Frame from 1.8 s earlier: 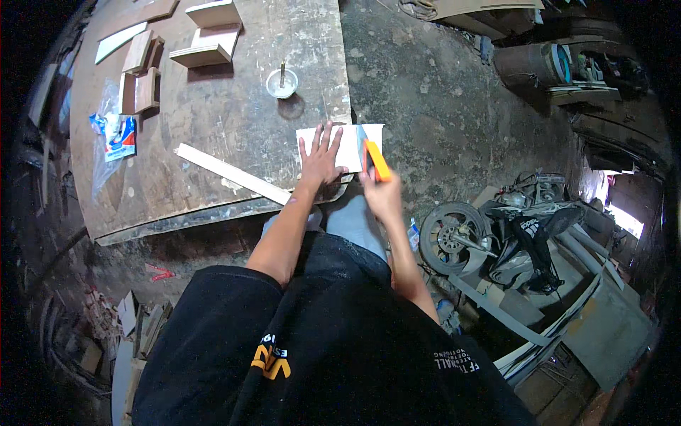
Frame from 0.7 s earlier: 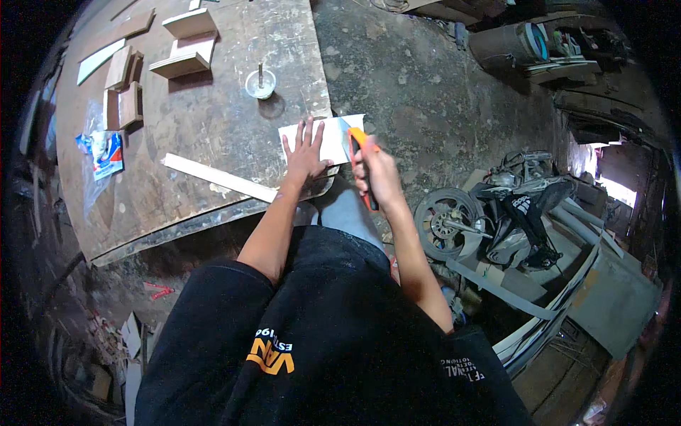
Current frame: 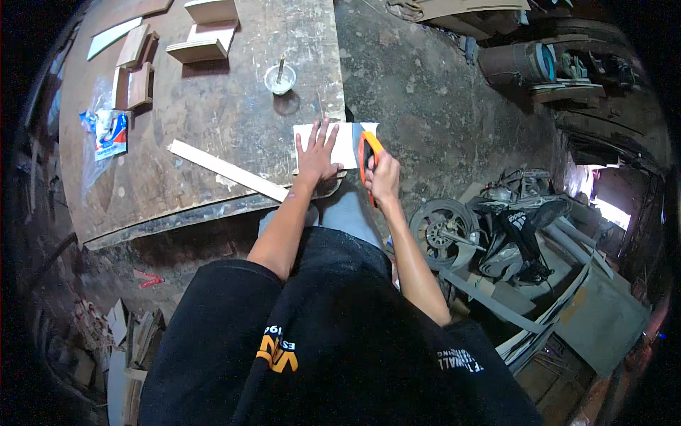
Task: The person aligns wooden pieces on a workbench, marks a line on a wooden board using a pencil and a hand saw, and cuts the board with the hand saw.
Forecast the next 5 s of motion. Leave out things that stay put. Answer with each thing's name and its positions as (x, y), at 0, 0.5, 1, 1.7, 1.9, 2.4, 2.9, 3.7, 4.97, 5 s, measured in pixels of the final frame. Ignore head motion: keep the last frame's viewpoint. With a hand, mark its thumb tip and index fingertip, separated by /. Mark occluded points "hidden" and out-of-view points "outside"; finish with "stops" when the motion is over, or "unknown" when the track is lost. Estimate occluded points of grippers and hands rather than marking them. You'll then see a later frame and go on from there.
hand saw with orange handle: (368, 148) (365, 154) (371, 156) (371, 163) (365, 162) (367, 160) (361, 148) (363, 158) (371, 150) (367, 145)
right hand: (382, 151)/(372, 171) (382, 155)/(372, 177) (386, 163)/(375, 184) (386, 170)/(375, 189) (380, 165)/(370, 185) (379, 171)/(368, 190) (374, 156)/(367, 176) (376, 166)/(367, 185) (382, 157)/(372, 173) (379, 157)/(369, 173)

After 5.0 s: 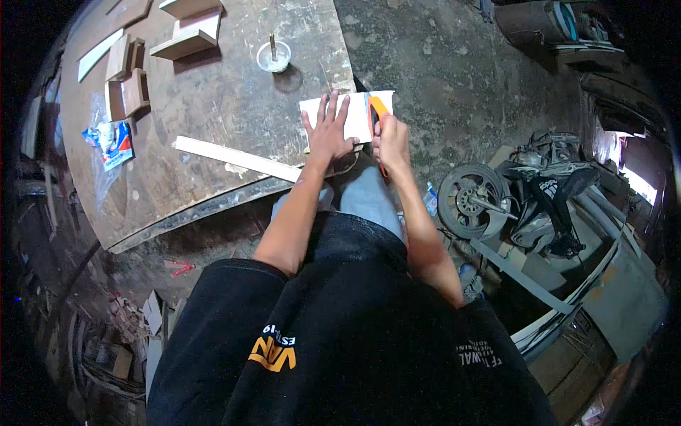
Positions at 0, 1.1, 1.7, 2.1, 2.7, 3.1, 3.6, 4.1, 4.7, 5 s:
hand saw with orange handle: (376, 111) (372, 117) (386, 151) (386, 151) (379, 144) (383, 153) (381, 148) (368, 123) (382, 144) (385, 153)
right hand: (390, 122)/(382, 141) (385, 137)/(380, 154) (408, 154)/(395, 176) (414, 152)/(400, 172) (410, 145)/(395, 168) (412, 156)/(398, 177) (413, 152)/(397, 174) (394, 115)/(384, 138) (408, 142)/(395, 163) (414, 152)/(401, 176)

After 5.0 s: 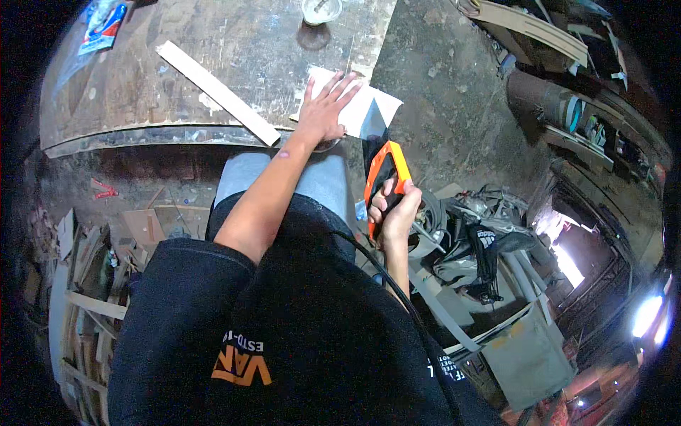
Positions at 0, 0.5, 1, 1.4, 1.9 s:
hand saw with orange handle: (383, 158) (382, 126) (389, 137) (388, 137) (394, 144)
right hand: (410, 170)/(387, 185) (389, 144)/(376, 161) (369, 152)/(379, 161) (363, 155)/(379, 157) (381, 161)/(384, 163)

